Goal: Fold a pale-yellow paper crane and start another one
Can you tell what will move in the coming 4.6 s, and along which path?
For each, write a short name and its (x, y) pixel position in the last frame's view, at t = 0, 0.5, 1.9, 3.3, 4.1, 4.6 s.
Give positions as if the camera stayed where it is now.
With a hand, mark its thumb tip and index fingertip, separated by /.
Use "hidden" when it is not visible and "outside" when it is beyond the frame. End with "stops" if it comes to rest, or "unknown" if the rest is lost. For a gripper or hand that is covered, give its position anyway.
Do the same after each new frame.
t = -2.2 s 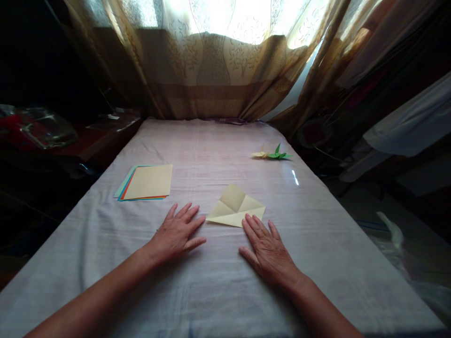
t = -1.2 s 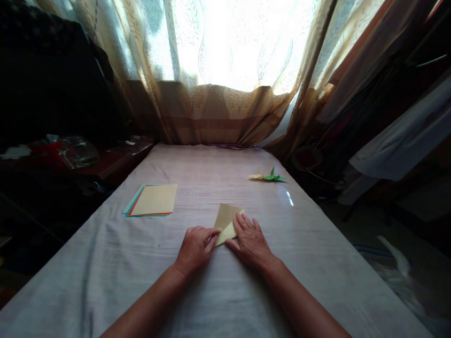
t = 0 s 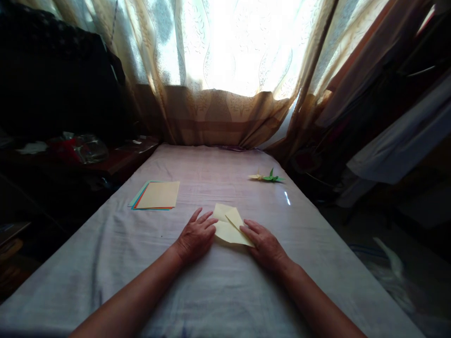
left hand: (211, 233)/(214, 235) (224, 237)/(222, 240) (244, 266)/(247, 242) stops
right hand: (249, 242)/(239, 228) (253, 248)/(248, 241) (257, 240)/(255, 243) (264, 249)/(257, 241) stops

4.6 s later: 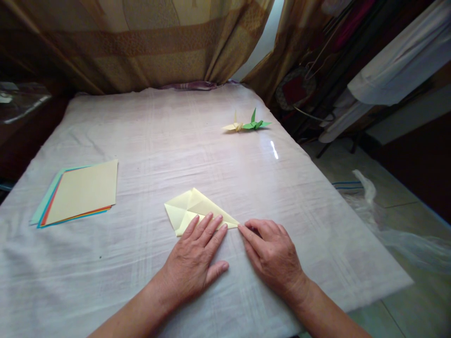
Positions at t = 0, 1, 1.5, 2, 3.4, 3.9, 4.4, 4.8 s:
left hand: (226, 263)/(228, 228) (225, 264)/(228, 228) (226, 264)/(227, 228) (227, 267)/(228, 229) (227, 266)/(229, 229) (230, 269)/(227, 226) (214, 269)/(214, 225) (189, 273)/(192, 227)
right hand: (248, 237)/(238, 226) (249, 234)/(241, 224) (235, 244)/(234, 225) (235, 244)/(232, 224) (232, 249)/(234, 221) stops

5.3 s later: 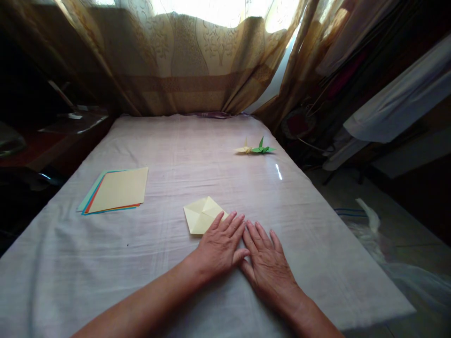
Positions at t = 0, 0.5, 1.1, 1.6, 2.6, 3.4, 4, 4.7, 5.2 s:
pale-yellow partly folded origami paper: (209, 217) (209, 217) (212, 219) (210, 218) (211, 218) (225, 230) (222, 225) (220, 222) (220, 220)
left hand: (249, 254)/(246, 225) (239, 240)/(235, 217) (224, 222)/(216, 199) (238, 224)/(228, 203) (191, 222)/(196, 214) (213, 237)/(214, 237) (208, 215)/(213, 201) (194, 243)/(191, 244) (194, 237)/(195, 237)
right hand: (240, 253)/(241, 230) (240, 256)/(241, 232) (241, 256)/(241, 231) (240, 256)/(240, 230) (248, 250)/(245, 235) (233, 245)/(227, 249) (232, 255)/(226, 250) (237, 245)/(233, 249) (236, 231)/(237, 238)

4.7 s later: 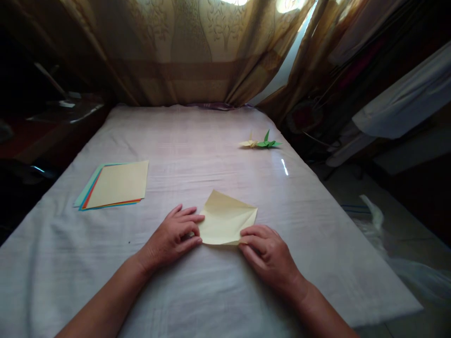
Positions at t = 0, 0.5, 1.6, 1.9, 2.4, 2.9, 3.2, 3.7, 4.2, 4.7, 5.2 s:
right hand: (244, 242)/(239, 247) (242, 228)/(243, 235) (242, 226)/(243, 233) (241, 226)/(243, 231) (242, 225)/(243, 232) (242, 224)/(242, 218) (239, 227)/(241, 226) (238, 230)/(241, 226) stops

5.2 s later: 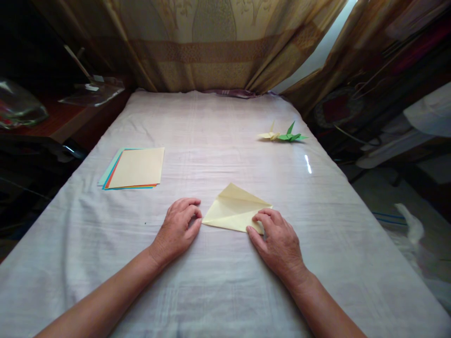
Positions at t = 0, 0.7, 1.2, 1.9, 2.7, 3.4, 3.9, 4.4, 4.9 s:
pale-yellow partly folded origami paper: (235, 209) (234, 209) (234, 208) (234, 207) (236, 207) (225, 205) (225, 208) (225, 207) (230, 205)
left hand: (197, 218)/(199, 221) (213, 221)/(208, 193) (217, 241)/(228, 222) (224, 259)/(232, 227) (225, 190)/(226, 188) (207, 212)/(208, 206) (234, 247)/(240, 242) (218, 225)/(212, 230) (218, 207)/(220, 195)
right hand: (251, 225)/(254, 221) (252, 225)/(254, 221) (252, 225)/(254, 221) (244, 258)/(241, 229) (258, 248)/(256, 223) (228, 240)/(228, 224) (241, 234)/(235, 229) (252, 234)/(247, 234) (254, 233)/(253, 239)

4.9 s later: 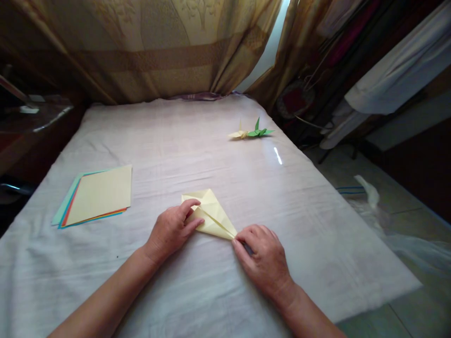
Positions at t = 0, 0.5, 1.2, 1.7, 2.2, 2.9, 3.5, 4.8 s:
left hand: (198, 219)/(198, 206) (197, 216)/(197, 205) (233, 266)/(236, 234) (230, 270)/(234, 233) (228, 271)/(234, 238) stops
right hand: (237, 238)/(237, 244) (237, 235)/(236, 241) (236, 235)/(235, 239) (249, 242)/(243, 240) (248, 252)/(237, 245) (249, 253)/(237, 245) (248, 254)/(237, 246) (245, 259)/(234, 247)

